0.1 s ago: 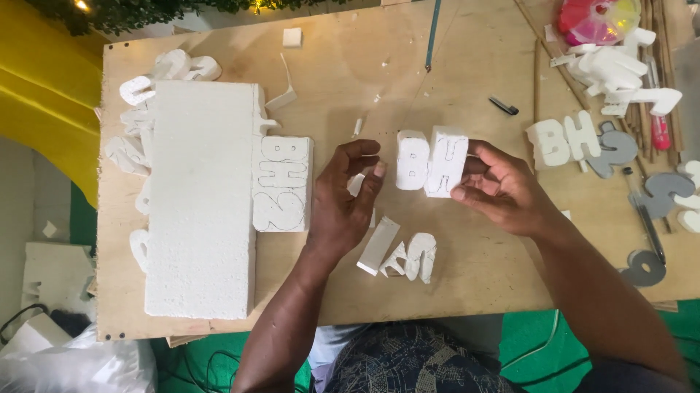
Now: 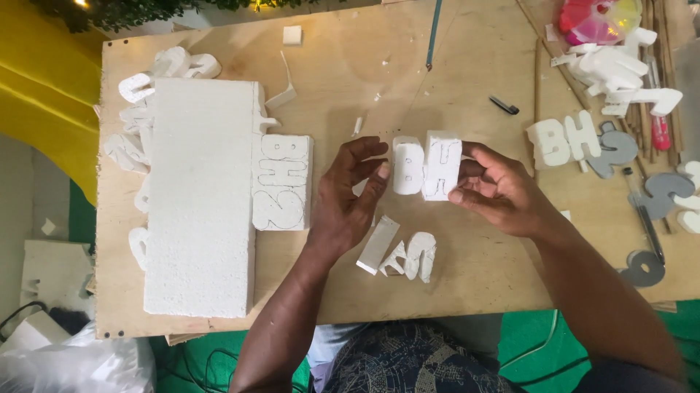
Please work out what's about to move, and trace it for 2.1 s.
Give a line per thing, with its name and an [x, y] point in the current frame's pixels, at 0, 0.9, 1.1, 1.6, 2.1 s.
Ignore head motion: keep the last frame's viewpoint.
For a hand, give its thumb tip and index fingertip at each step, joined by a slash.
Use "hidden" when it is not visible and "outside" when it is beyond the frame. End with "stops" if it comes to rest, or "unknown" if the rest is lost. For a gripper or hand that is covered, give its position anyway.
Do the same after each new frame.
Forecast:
white foam letter H block: [442, 168] [428, 159] stops
white foam letter B: [408, 167] [394, 162] [395, 163] [396, 162] [400, 158]
right hand: [453, 197]/[443, 153] [445, 195]/[448, 146] [444, 194]/[451, 145] [444, 197]/[455, 134] [430, 192]/[437, 130]

